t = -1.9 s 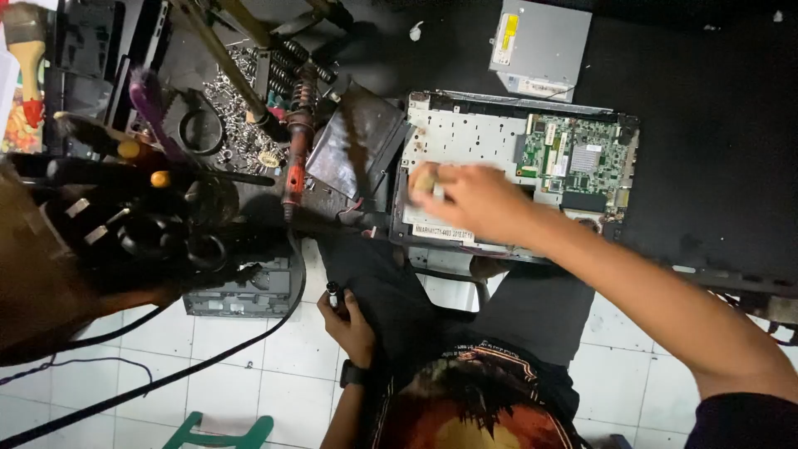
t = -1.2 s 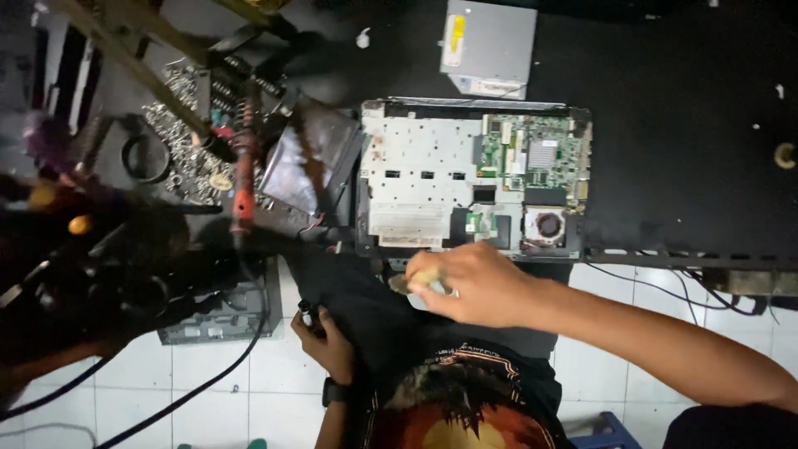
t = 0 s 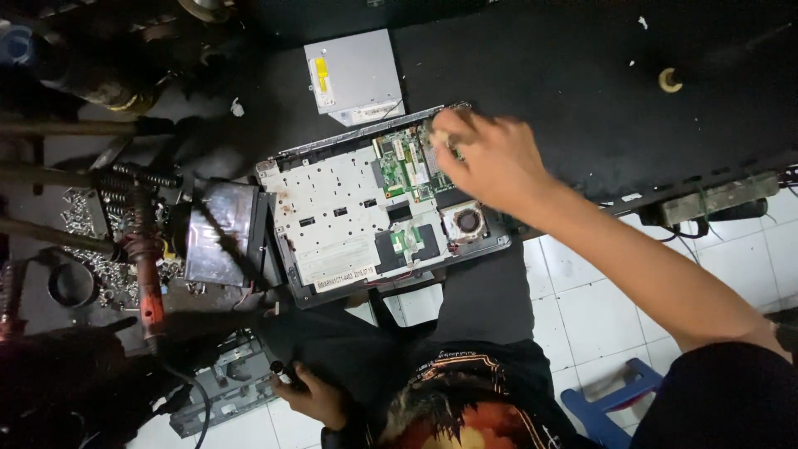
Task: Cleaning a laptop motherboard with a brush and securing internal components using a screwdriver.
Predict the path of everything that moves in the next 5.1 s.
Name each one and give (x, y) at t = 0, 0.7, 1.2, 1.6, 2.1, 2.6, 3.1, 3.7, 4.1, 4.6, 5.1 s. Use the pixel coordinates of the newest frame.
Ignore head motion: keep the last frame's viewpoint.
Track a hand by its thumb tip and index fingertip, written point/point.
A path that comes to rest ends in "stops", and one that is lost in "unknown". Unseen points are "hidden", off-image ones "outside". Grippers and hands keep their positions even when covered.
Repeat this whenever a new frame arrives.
wooden-handled paintbrush: (439, 141) (381, 202) (454, 191) (520, 157) (526, 137) (507, 122) stops
black and white screwdriver: (282, 373) (282, 373) (282, 373) (281, 374) (282, 373) (331, 341) (437, 337) (441, 305) (527, 151) (506, 142) (495, 148)
left hand: (296, 367)/(274, 372) (298, 369)/(279, 370) (297, 368)/(281, 371) (297, 368)/(285, 373) (296, 366)/(279, 370) (351, 350)/(343, 344) (431, 350)/(414, 356) (413, 342)/(416, 349) (288, 355)/(294, 361) (300, 358)/(300, 362) (302, 359)/(299, 362)
right hand: (443, 138)/(441, 134) (376, 216)/(380, 219) (447, 202)/(451, 201) (507, 161)/(516, 163) (501, 127)/(552, 145) (473, 275)/(469, 280) (440, 349)/(430, 297) (428, 332)/(456, 261) (492, 168)/(561, 123) (474, 161)/(534, 113) (465, 165)/(521, 117)

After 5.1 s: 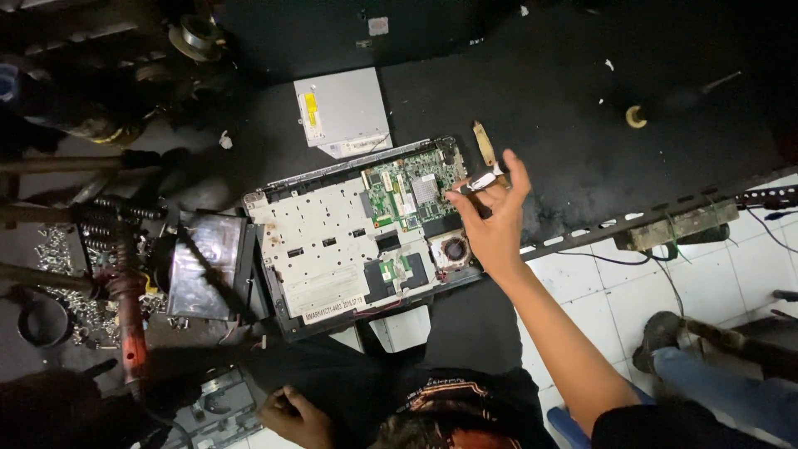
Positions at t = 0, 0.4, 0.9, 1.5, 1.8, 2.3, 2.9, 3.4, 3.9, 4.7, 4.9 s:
black and white screwdriver: (480, 182) (460, 195) (458, 194) (457, 192) (458, 190) (463, 189) (462, 189) (461, 188) (454, 192) (492, 182) (495, 182)
left hand: (288, 392)/(284, 394) (286, 390)/(283, 395) (286, 390)/(283, 396) (286, 391)/(283, 394) (286, 390)/(285, 394) (285, 389)/(285, 394) (287, 389)/(286, 396) (286, 392)/(285, 395) (286, 390)/(285, 395) (293, 389)/(281, 392) (357, 352)/(370, 353)
right hand: (452, 197)/(504, 154) (442, 207)/(463, 172) (446, 210)/(469, 182) (451, 207)/(459, 174) (452, 205)/(462, 171) (445, 208)/(479, 168) (448, 205)/(474, 169) (445, 208)/(473, 166) (436, 209)/(459, 172) (476, 201)/(518, 159) (476, 199)/(524, 157)

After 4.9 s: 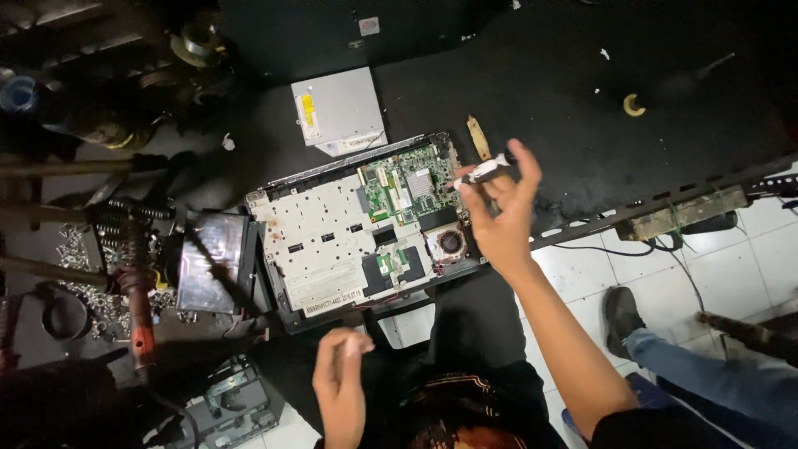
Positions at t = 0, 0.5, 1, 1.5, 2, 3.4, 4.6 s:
black and white screwdriver: (481, 171) (477, 170) (476, 171) (454, 183) (465, 178) (523, 224) (463, 146)
left hand: (353, 341)/(365, 342) (307, 370)/(315, 368) (296, 382)/(298, 385) (296, 383)/(297, 383) (295, 383)/(297, 385) (392, 233)/(392, 228) (351, 316)/(357, 321)
right hand: (464, 188)/(508, 145) (460, 186)/(503, 148) (457, 187)/(500, 149) (436, 201)/(470, 169) (444, 195)/(485, 151) (489, 253)/(559, 191) (436, 167)/(488, 115)

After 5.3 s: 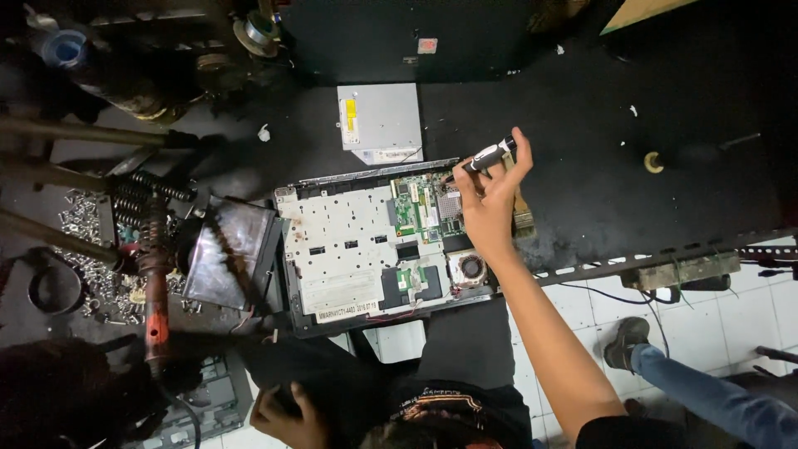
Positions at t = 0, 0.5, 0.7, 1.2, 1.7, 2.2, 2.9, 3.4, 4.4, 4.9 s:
black and white screwdriver: (484, 157) (482, 158) (478, 160) (448, 175) (455, 172) (453, 170) (464, 171) (462, 171) (463, 169) (515, 180)
left hand: (293, 386)/(278, 390) (294, 386)/(276, 389) (295, 387)/(278, 389) (293, 386)/(278, 392) (293, 386)/(278, 391) (293, 388)/(277, 390) (293, 387)/(277, 390) (291, 386)/(277, 392) (291, 387)/(278, 392) (319, 379)/(332, 376)
right hand: (459, 169)/(511, 132) (456, 171)/(506, 133) (455, 173)/(501, 135) (440, 188)/(456, 157) (433, 190)/(465, 144) (433, 190)/(464, 143) (451, 186)/(477, 147) (451, 186)/(476, 147) (443, 184)/(479, 142) (486, 190)/(542, 149)

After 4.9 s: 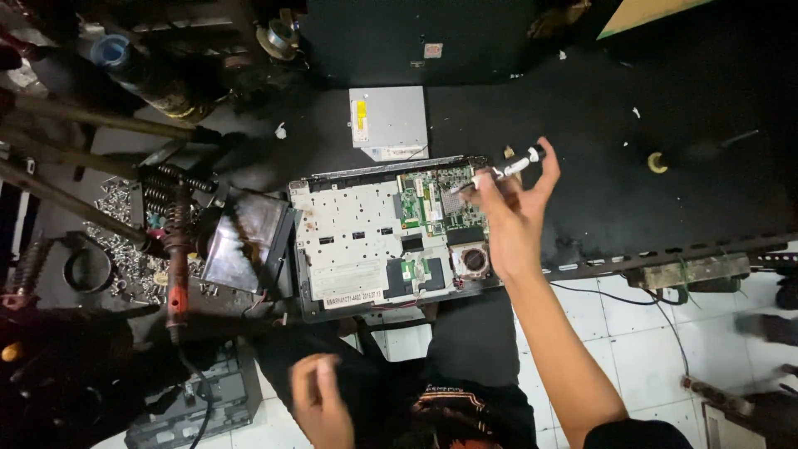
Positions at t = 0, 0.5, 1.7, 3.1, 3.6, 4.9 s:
wooden-handled paintbrush: (511, 160) (511, 160) (511, 160) (511, 160) (518, 178) (452, 293)
black and white screwdriver: (509, 168) (529, 240) (543, 272) (378, 223) stops
small silver finned heatsink: (453, 201) (453, 201) (453, 201) (366, 353) (370, 323) (397, 301)
left hand: (322, 363)/(335, 361) (449, 285)/(449, 275) (365, 121)/(367, 109) (363, 351)/(370, 360) (374, 333)/(382, 334) (393, 324)/(409, 295)
right hand: (483, 179)/(537, 142) (501, 255)/(559, 201) (517, 293)/(564, 254) (391, 241)/(385, 188) (513, 182)/(528, 184) (445, 304)/(449, 282)

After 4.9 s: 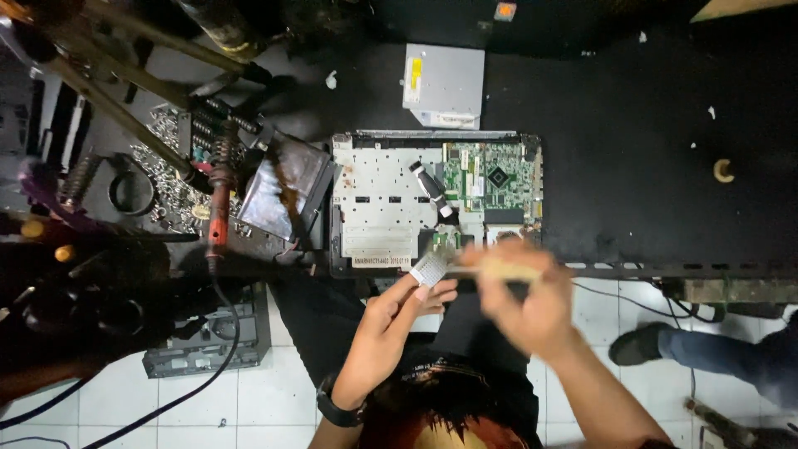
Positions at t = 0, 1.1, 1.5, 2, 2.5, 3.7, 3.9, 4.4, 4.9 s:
wooden-handled paintbrush: (495, 268) (482, 273) (495, 249) (475, 291) (493, 261) (499, 271) (493, 260) (481, 290) (487, 292)
small silver finned heatsink: (429, 269) (419, 272) (422, 276) (417, 289) (416, 288) (430, 280) (432, 283) (427, 280) (436, 283)
left hand: (425, 290)/(443, 265) (418, 291)/(437, 266) (413, 293)/(423, 251) (398, 285)/(445, 320) (391, 281)/(439, 319) (437, 302)/(441, 270) (437, 304)/(442, 275) (433, 300)/(432, 264) (439, 304)/(444, 274)
right hand: (481, 279)/(492, 257) (470, 285)/(472, 266) (507, 238)/(503, 235) (475, 301)/(482, 280) (490, 277)/(509, 263) (486, 280)/(496, 261) (484, 271)/(496, 254) (472, 299)/(475, 277) (477, 317)/(466, 280)

